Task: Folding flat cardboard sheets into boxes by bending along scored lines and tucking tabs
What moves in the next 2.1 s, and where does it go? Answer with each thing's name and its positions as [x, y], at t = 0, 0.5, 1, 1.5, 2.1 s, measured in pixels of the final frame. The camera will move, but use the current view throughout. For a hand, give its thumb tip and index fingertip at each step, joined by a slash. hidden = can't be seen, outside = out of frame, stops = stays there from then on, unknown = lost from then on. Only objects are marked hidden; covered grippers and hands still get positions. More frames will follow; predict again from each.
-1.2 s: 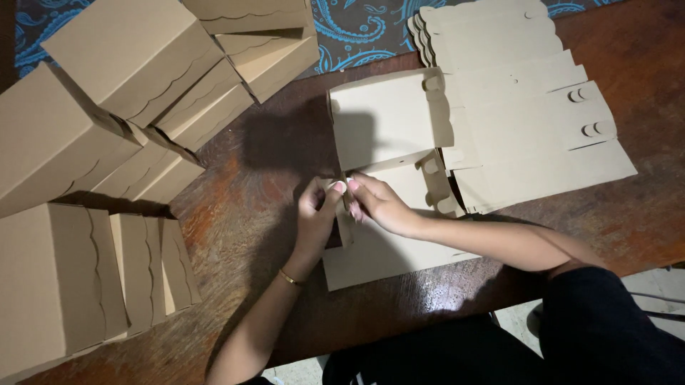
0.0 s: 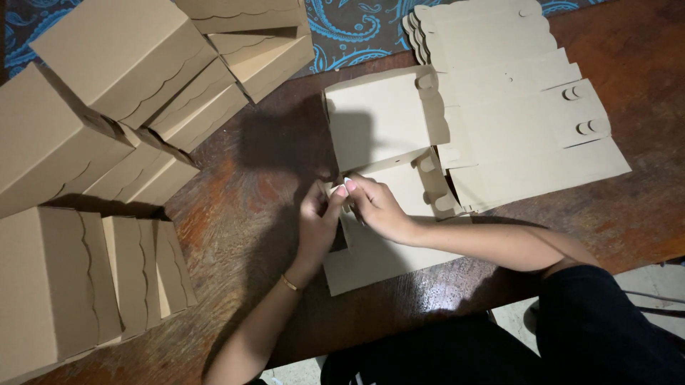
partly folded cardboard box: [390, 176] [389, 177] [385, 177] [384, 176] [355, 170]
left hand: [345, 187]/[338, 199] [336, 188]/[338, 196] [349, 188]/[333, 198] [342, 192]/[325, 205] [314, 190]/[302, 200]
right hand: [347, 181]/[349, 203] [345, 188]/[345, 201] [353, 184]/[344, 196] [346, 186]/[342, 189] [392, 164]/[403, 151]

